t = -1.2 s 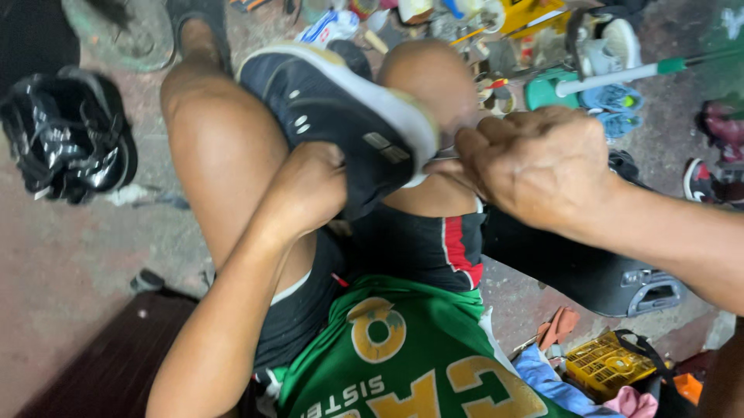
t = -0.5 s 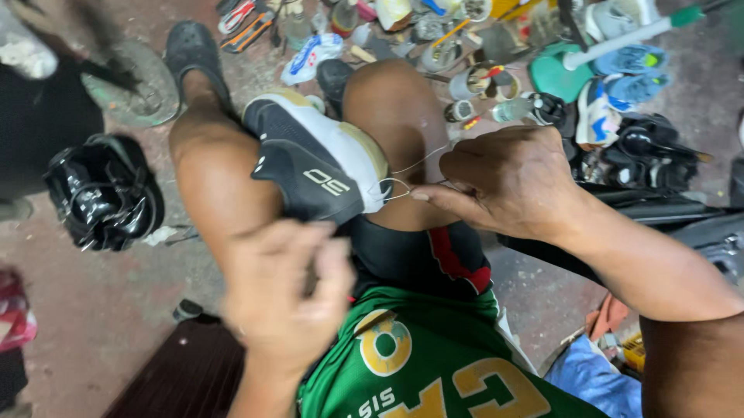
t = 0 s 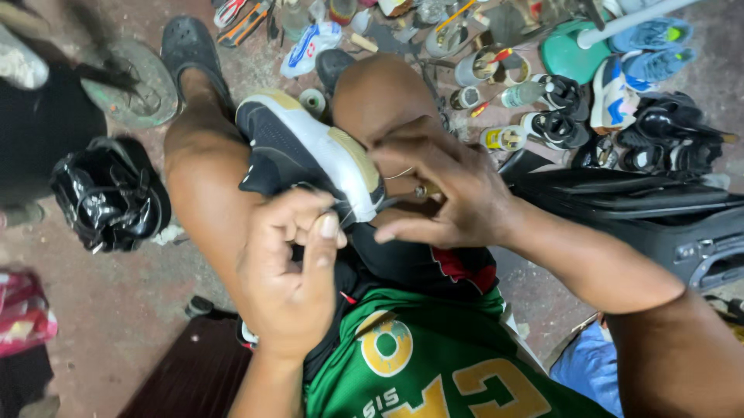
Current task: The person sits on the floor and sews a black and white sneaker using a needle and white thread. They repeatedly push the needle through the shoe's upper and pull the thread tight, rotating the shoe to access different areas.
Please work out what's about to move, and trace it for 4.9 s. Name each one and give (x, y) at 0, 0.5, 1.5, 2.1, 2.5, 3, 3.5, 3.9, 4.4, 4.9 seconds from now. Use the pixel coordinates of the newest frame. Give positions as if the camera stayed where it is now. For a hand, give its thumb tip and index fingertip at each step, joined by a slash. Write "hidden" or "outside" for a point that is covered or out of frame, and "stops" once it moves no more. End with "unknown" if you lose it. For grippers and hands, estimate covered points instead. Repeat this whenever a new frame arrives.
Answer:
black and white sneaker: (309, 153) (297, 153) (275, 160) (290, 159) (307, 166) (300, 141) (302, 154) (303, 147) (327, 153) (327, 165)
wooden-handled stitching awl: (418, 193) (469, 186) hidden (419, 211) (416, 177) (443, 203) (440, 206) (440, 213) (469, 207) (450, 212)
white thread: (389, 186) (411, 166) (409, 171) (383, 219) (358, 228) (325, 240) (232, 250) (227, 251) (405, 144) (440, 151)
left hand: (332, 219)/(321, 198) (354, 223)/(350, 158) (392, 256)/(322, 152) (296, 244)/(285, 218) (299, 213)/(306, 198) (300, 247)/(286, 278) (344, 261)/(342, 237) (325, 252)/(314, 262) (318, 243)/(322, 246) (337, 250)/(353, 228)
right hand: (379, 233)/(381, 155) (426, 214)/(421, 180) (596, 25)/(595, 5) (418, 215)/(406, 196) (388, 222)/(391, 139) (401, 229)/(420, 162) (392, 231)/(414, 164) (400, 238)/(418, 172) (437, 249)/(448, 142) (433, 231)/(434, 192)

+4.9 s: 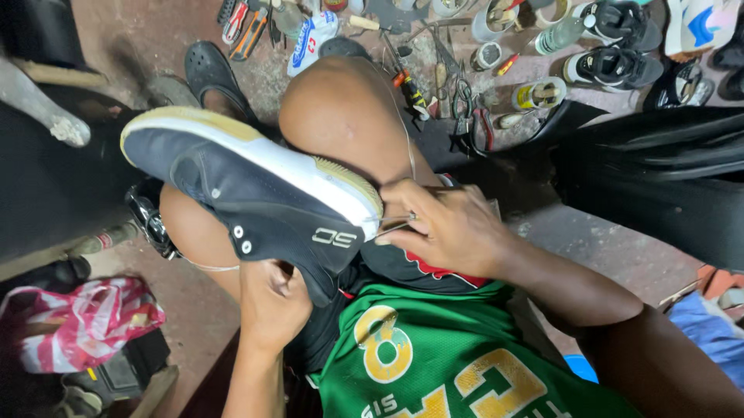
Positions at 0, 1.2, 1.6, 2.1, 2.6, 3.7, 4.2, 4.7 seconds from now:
black and white sneaker: (253, 197) (214, 171) (234, 185) (284, 183) (298, 192) (259, 191) (223, 204) (219, 202)
wooden-handled stitching awl: (402, 218) hidden hidden hidden hidden (386, 228) (371, 233) (370, 232)
white thread: (407, 145) (371, 127) (385, 130) (396, 152) stops
left hand: (296, 266)/(307, 244) (272, 198)/(271, 188) (274, 191)/(270, 180) (313, 172)/(303, 160) (336, 177)/(322, 166) (293, 242)/(285, 222) (290, 251)/(272, 246) (312, 247)/(292, 256)
right hand: (384, 240)/(384, 199) (285, 226)/(321, 222) (344, 203)/(363, 213) (366, 187)/(386, 205) (390, 191)/(400, 216) (398, 231)/(365, 216) (388, 239)/(350, 223) (405, 246)/(359, 223)

